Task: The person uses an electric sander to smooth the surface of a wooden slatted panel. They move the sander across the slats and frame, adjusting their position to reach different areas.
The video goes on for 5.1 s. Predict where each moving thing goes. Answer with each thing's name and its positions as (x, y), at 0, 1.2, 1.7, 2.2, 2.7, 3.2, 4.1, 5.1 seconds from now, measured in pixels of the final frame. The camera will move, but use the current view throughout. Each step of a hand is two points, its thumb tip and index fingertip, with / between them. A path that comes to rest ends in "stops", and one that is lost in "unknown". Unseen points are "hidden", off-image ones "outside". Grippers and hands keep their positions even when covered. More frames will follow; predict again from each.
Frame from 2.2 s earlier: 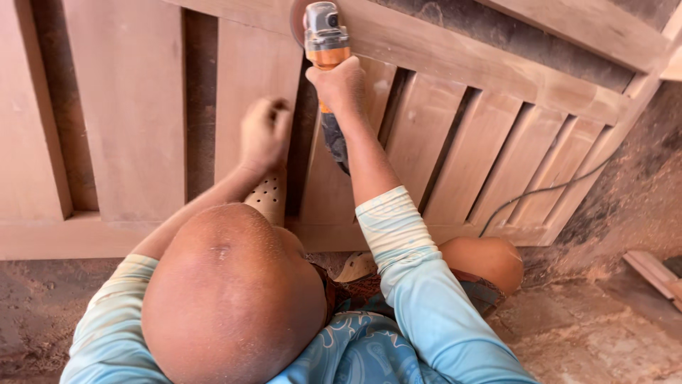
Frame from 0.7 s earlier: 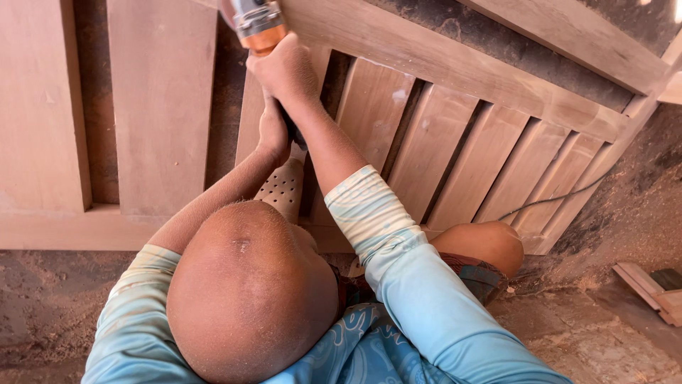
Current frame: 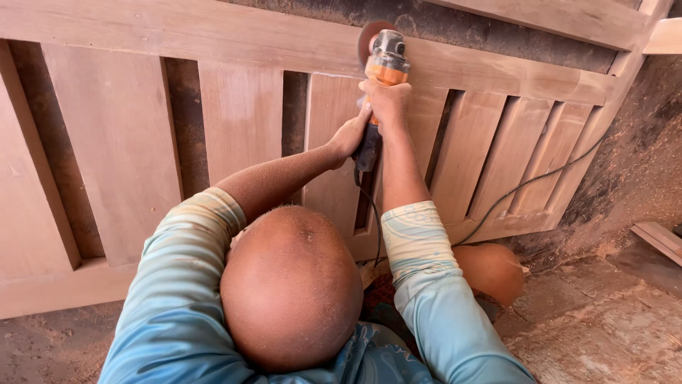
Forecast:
orange and black corded disc sander: (384, 82) (458, 98) (272, 61) (179, 54) (133, 72) (164, 66) (412, 143) (282, 139)
left hand: (360, 105)/(375, 127) (319, 126)/(325, 131) (301, 137)/(289, 116) (238, 105)/(231, 100) (199, 116)/(195, 112) (228, 112)/(224, 111) (282, 229)/(265, 219) outside
right hand: (359, 83)/(366, 79) (435, 93)/(441, 91) (251, 74)/(279, 63) (168, 77)/(189, 57) (121, 95)/(148, 72) (150, 86)/(169, 68) (396, 149)/(396, 131) (260, 144)/(265, 134)

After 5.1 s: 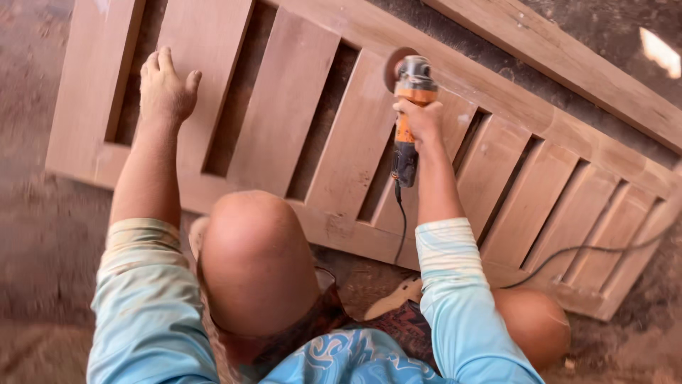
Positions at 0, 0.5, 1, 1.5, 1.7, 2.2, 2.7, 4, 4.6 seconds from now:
orange and black corded disc sander: (412, 105) (345, 40) (347, 47) (336, 45) (338, 44) (302, 28) (301, 41) (329, 46) (277, 29)
left hand: (200, 75)/(163, 47) (199, 43)/(156, 3) stops
right hand: (396, 102)/(400, 99) (326, 32)/(335, 37) (322, 39)/(333, 42) (319, 38)/(326, 43) (315, 35)/(324, 38) (283, 19)/(296, 24) (285, 39)/(303, 45) (314, 35)/(321, 40) (264, 30)/(286, 34)

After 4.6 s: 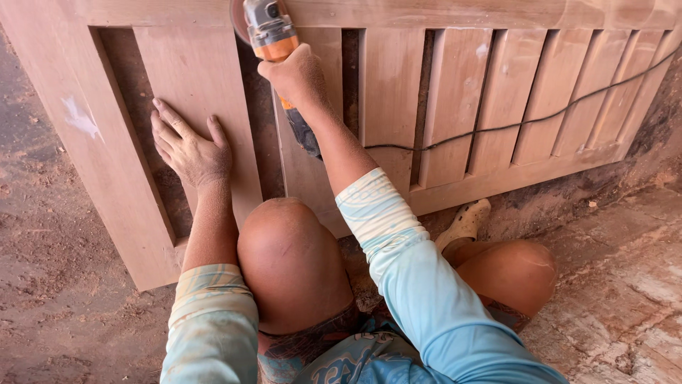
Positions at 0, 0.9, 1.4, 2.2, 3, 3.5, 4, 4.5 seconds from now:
orange and black corded disc sander: (280, 60) (338, 90) (358, 16) (130, 7) (304, 28) (367, 18) outside outside
right hand: (269, 70)/(290, 59) (317, 93)/(329, 91) (332, 19)/(337, 15) (117, 27)/(151, 0) (285, 41)/(303, 30) (347, 18)/(353, 15) (219, 4)/(235, 6) (138, 5)/outside

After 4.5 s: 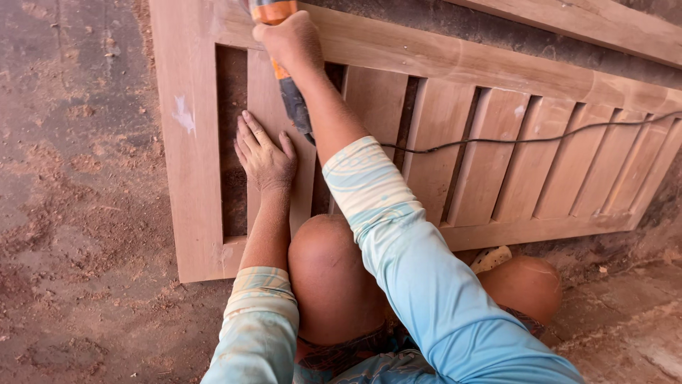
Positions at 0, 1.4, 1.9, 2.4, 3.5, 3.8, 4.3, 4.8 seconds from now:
orange and black corded disc sander: (277, 23) (476, 94) (389, 82) (312, 82) (298, 64) (290, 70) (274, 66) (376, 90)
left hand: (281, 132)/(242, 113) (281, 130)/(243, 109) (278, 132)/(240, 112) (272, 136)/(237, 115) (266, 141)/(237, 116) stops
right hand: (260, 32)/(282, 27) (460, 90)/(463, 91) (370, 81)/(380, 79) (292, 88)/(310, 80) (279, 72)/(297, 67) (274, 80)/(291, 72) (262, 75)/(278, 69) (352, 93)/(361, 86)

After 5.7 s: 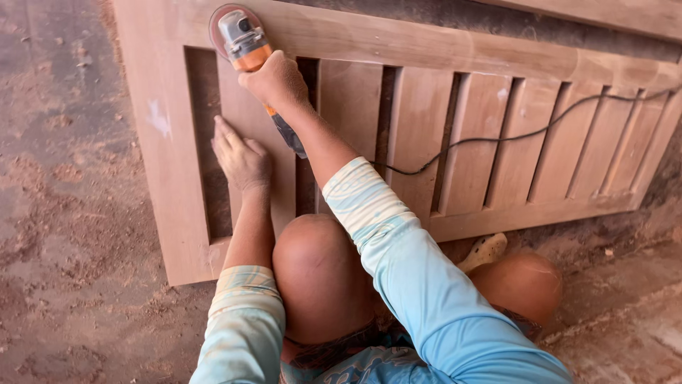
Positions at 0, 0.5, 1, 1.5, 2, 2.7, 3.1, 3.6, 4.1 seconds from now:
orange and black corded disc sander: (258, 68) (408, 93) (321, 81) (385, 82) (378, 104) (391, 111) (378, 90) (293, 52) (223, 29)
right hand: (245, 77)/(264, 71) (384, 89)/(389, 88) (313, 86)/(331, 81) (367, 84)/(375, 85) (361, 107)/(373, 104) (372, 107)/(379, 109) (362, 92)/(377, 92) (278, 58)/(294, 55) (208, 41)/(227, 27)

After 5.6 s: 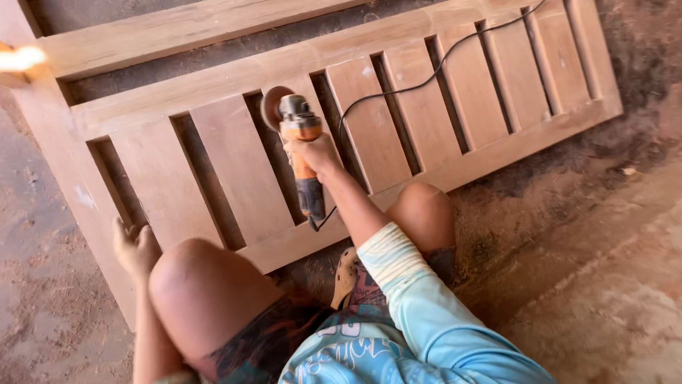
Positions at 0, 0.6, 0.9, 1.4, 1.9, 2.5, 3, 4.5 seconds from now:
orange and black corded disc sander: (303, 142) (257, 128) (230, 165) (178, 248) (49, 228) outside hidden hidden
left hand: (144, 226)/(116, 214) outside outside (135, 354)/(139, 350) outside outside unknown
right hand: (288, 147)/(291, 138) (244, 137)/(240, 129) (215, 177)/(215, 172) (179, 263)/(181, 246) (25, 258)/(53, 227) unknown

